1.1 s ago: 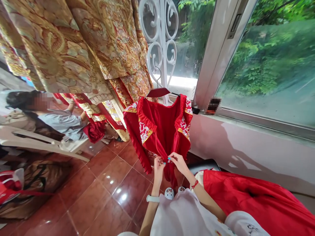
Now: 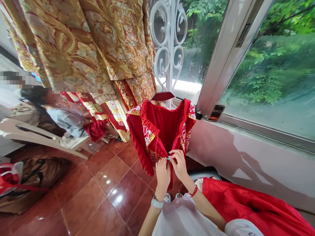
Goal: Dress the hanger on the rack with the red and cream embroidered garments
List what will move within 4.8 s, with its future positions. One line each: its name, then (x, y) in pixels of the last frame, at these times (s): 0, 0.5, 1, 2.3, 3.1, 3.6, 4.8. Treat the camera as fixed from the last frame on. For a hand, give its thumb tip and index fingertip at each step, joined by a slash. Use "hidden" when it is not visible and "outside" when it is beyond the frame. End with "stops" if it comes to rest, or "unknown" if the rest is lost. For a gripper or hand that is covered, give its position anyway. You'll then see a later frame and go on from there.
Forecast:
left hand: (166, 162)/(170, 161) (168, 161)/(171, 166) (168, 163)/(171, 168) (170, 154)/(171, 156) unknown
right hand: (171, 157)/(169, 160) (171, 124)/(171, 127) (171, 125)/(171, 128) (164, 131)/(162, 135) (177, 202)/(160, 200) (198, 141)/(197, 121) (146, 115)/(146, 111)

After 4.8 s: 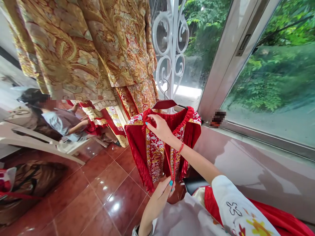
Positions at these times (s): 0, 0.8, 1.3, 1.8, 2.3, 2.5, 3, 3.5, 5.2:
red embroidered drawstring skirt: (162, 146) (154, 143) (163, 145) (166, 140) (169, 137) (169, 138) (167, 140) (166, 135) (159, 139)
left hand: (170, 185)/(175, 178) (161, 190)/(167, 192) (142, 131)/(139, 122) (144, 111)/(148, 107) (145, 107)/(146, 112) (146, 104)/(146, 110) (145, 113)/(149, 107) (148, 117)/(151, 119) (171, 157)/(172, 160)
right hand: (147, 124)/(147, 120) (141, 109)/(136, 95) (141, 117)/(135, 103) (188, 114)/(182, 106) (193, 112)/(184, 107) (194, 113)/(184, 108) (191, 118)/(186, 112) (197, 106)/(194, 106) (172, 141)/(167, 146)

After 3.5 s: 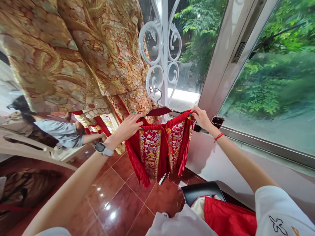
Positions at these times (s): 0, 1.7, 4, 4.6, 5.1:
red embroidered drawstring skirt: (159, 146) (152, 150) (165, 158) (159, 159) (158, 157)
left hand: (141, 127)/(144, 128) (165, 172)/(166, 174) (182, 113)/(184, 112) (150, 152)/(146, 145) (169, 171)/(170, 170)
right hand: (192, 114)/(189, 114) (165, 154)/(161, 158) unknown

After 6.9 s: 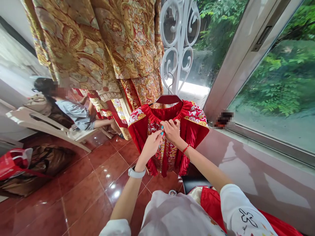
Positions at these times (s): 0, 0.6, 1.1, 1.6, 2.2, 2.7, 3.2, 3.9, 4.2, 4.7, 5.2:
left hand: (163, 134)/(164, 140) (159, 131)/(162, 134) (165, 118)/(166, 122) (171, 115)/(174, 112) (107, 109)/(108, 117) (94, 155)/(92, 156) (128, 159)/(129, 158) (164, 125)/(165, 126) (167, 125)/(167, 128) (159, 128)/(159, 129) (163, 119)/(165, 115)
right hand: (162, 128)/(159, 124) (174, 126)/(162, 127) (170, 123)/(165, 127) (170, 126)/(168, 127) (175, 128)/(172, 127) (181, 118)/(174, 119) (175, 116)/(172, 112) (176, 118)/(175, 118) (176, 118)/(175, 118) (180, 125)/(177, 125) (175, 111)/(173, 115)

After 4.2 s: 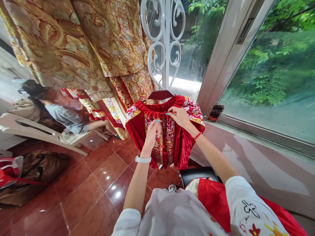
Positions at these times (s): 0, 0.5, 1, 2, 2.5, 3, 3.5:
left hand: (159, 121)/(159, 124) (152, 125)/(152, 126) (155, 115)/(157, 111) (144, 114)/(150, 115) (145, 120)/(147, 121) (124, 112)/(123, 104) (127, 113)/(129, 110)
right hand: (169, 113)/(168, 114) (172, 120)/(169, 120) (167, 106)/(165, 111) (174, 106)/(172, 111) (175, 109)/(175, 114) (184, 108)/(185, 97) (185, 110)/(180, 100)

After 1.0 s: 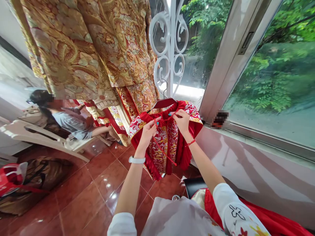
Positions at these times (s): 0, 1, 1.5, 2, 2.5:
left hand: (160, 124)/(162, 119) (149, 123)/(154, 123) (150, 129)/(152, 129) (130, 121)/(128, 113) (132, 121)/(134, 119)
right hand: (172, 115)/(170, 119) (178, 114)/(177, 119) (180, 118)/(180, 122) (188, 116)/(189, 105) (190, 118)/(184, 108)

